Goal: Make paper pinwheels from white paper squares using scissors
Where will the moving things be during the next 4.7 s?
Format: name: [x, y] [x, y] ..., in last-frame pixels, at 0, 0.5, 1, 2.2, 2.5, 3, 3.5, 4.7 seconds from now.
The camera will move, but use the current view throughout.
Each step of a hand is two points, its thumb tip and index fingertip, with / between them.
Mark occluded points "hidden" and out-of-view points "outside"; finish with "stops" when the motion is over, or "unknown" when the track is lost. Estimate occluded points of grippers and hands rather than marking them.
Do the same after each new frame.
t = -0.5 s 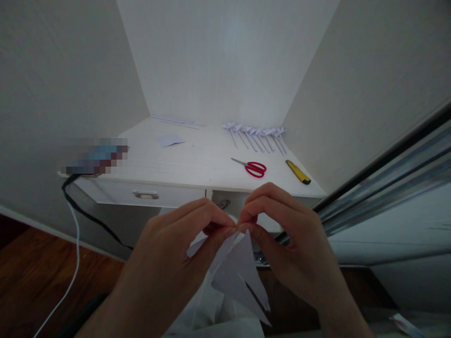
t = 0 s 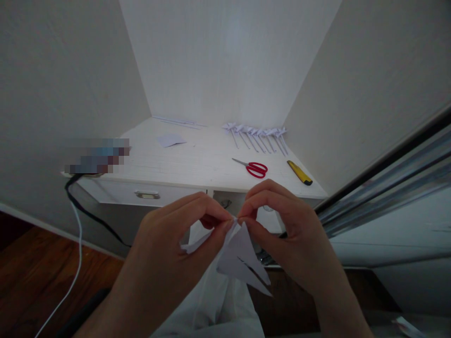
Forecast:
white paper square with diagonal slits: [234, 252] [232, 255] [242, 285] [236, 288] [235, 281] [228, 269] [222, 275] [234, 257]
left hand: [222, 221]/[228, 232] [220, 223]/[226, 233] [225, 227]/[236, 241] [229, 238]/[238, 255] [229, 231]/[235, 246] [233, 229]/[237, 235] [226, 224]/[234, 233] [233, 225]/[236, 227]
right hand: [241, 217]/[243, 224] [239, 223]/[243, 229] [240, 229]/[246, 235] [234, 242]/[245, 244] [237, 227]/[244, 236] [237, 222]/[244, 229] [237, 221]/[243, 230] [243, 221]/[246, 222]

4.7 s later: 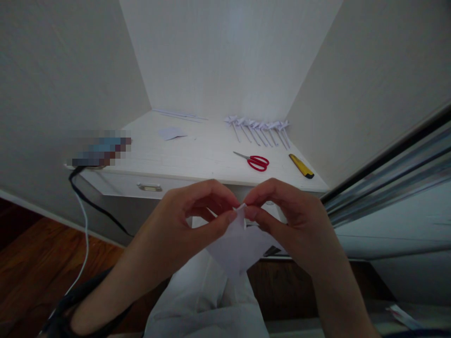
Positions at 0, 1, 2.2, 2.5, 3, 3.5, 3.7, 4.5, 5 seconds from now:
white paper square with diagonal slits: [235, 242] [224, 238] [215, 253] [214, 251] [209, 251] [217, 260] [217, 261] [215, 264] [226, 267]
red-handled scissors: [252, 161] [252, 161] [254, 159] [245, 161] [261, 183] [246, 215] [246, 216] [248, 218] [278, 193]
left hand: [235, 212]/[237, 214] [221, 194]/[218, 198] [223, 204]/[226, 206] [217, 201]/[218, 203] [212, 195]/[211, 200] [219, 213]/[224, 207] [217, 217]/[225, 210] [224, 213]/[227, 215] [220, 199]/[219, 202]
right hand: [244, 208]/[247, 209] [263, 196]/[252, 207] [257, 162]/[255, 159] [249, 162]/[251, 158] [243, 189]/[261, 188] [238, 224]/[255, 214] [240, 226]/[255, 218] [230, 230]/[257, 223] [279, 222]/[267, 217]

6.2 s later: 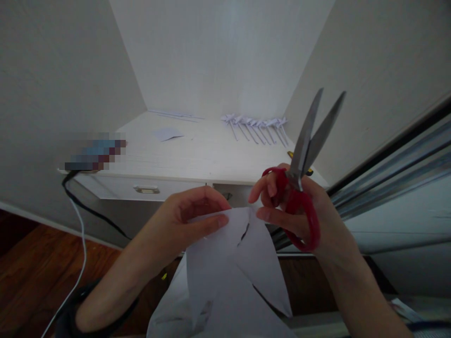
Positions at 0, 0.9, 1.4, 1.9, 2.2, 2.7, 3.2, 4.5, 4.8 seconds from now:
white paper square with diagonal slits: [231, 268] [173, 300] [188, 279] [227, 275] [231, 286] [250, 268] [204, 269] [207, 245] [233, 224]
red-handled scissors: [297, 178] [264, 212] [244, 212] [286, 188] [293, 201] [325, 207] [272, 212] [297, 197] [296, 200]
left hand: [231, 220]/[226, 219] [190, 241]/[194, 242] [194, 257]/[195, 265] [228, 230]/[231, 246] [233, 232]/[232, 257] [245, 222]/[245, 225] [242, 210]/[243, 214] [231, 203]/[231, 208] [223, 201]/[221, 200]
right hand: [253, 212]/[275, 197] [249, 226]/[258, 224] [228, 230]/[241, 224] [233, 219]/[259, 210] [234, 235]/[260, 221] [245, 218]/[279, 216] [248, 221]/[264, 219] [276, 214]/[279, 217] [259, 241]/[276, 211]

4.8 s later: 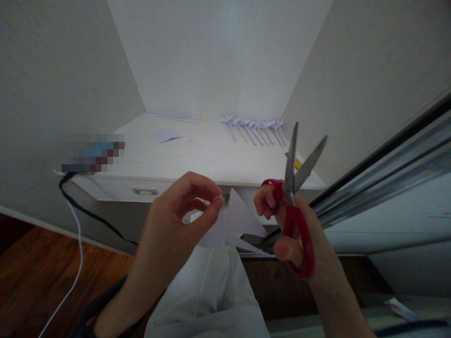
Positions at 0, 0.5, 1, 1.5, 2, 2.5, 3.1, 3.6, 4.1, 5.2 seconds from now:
white paper square with diagonal slits: [230, 225] [224, 238] [224, 253] [236, 269] [231, 270] [235, 278] [229, 286] [233, 251] [229, 239] [242, 265]
red-handled scissors: [291, 202] [302, 196] [275, 207] [294, 194] [291, 196] [262, 210] [250, 222] [298, 193] [300, 192] [291, 185]
left hand: [221, 202]/[219, 202] [211, 194]/[205, 192] [237, 216]/[239, 222] [244, 220]/[236, 227] [238, 221]/[239, 224] [224, 218]/[230, 218] [223, 226]/[232, 217] [217, 201]/[218, 197] [208, 198]/[212, 201] [243, 221]/[239, 228]
right hand: [255, 242]/[272, 212] [256, 216]/[282, 210] [247, 224]/[261, 217] [242, 220]/[268, 210] [240, 218]/[267, 212] [246, 220]/[262, 216] [246, 229]/[261, 230] [306, 236]/[279, 214] [256, 216]/[279, 211] [239, 225]/[267, 208]

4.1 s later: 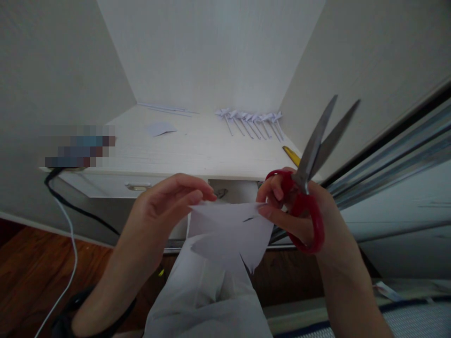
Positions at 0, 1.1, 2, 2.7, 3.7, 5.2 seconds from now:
white paper square with diagonal slits: [229, 233] [244, 261] [225, 261] [222, 259] [219, 257] [233, 222]
red-handled scissors: [302, 183] [294, 176] [297, 182] [279, 191] [257, 220] [266, 180]
left hand: [206, 192]/[210, 195] [243, 214]/[239, 221] [235, 213]/[237, 219] [229, 214]/[234, 220] [227, 209]/[231, 209] [220, 209]/[216, 196]
right hand: [256, 209]/[280, 203] [239, 218]/[268, 200] [238, 214]/[270, 203] [243, 214]/[263, 209] [237, 228]/[266, 235] [238, 196]/[255, 192]

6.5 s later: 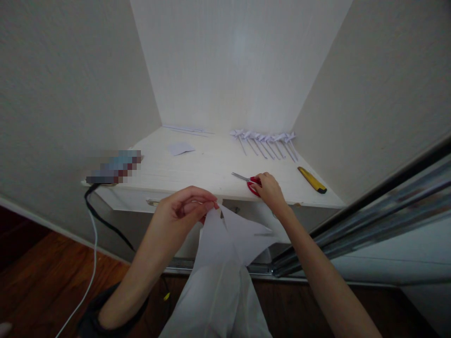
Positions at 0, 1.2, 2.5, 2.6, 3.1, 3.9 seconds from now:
white paper square with diagonal slits: [229, 239] [224, 209] [214, 197] [214, 195] [217, 191] [218, 198]
left hand: [215, 204]/[216, 203] [225, 203]/[219, 202] [217, 185]/[209, 185] [217, 184]/[210, 184] [220, 186]/[213, 181] [217, 190]/[207, 187]
right hand: [252, 182]/[253, 181] [238, 187]/[243, 188] [229, 186]/[226, 188] [227, 188]/[224, 190] [229, 191]/[221, 190] [247, 198]/[246, 200]

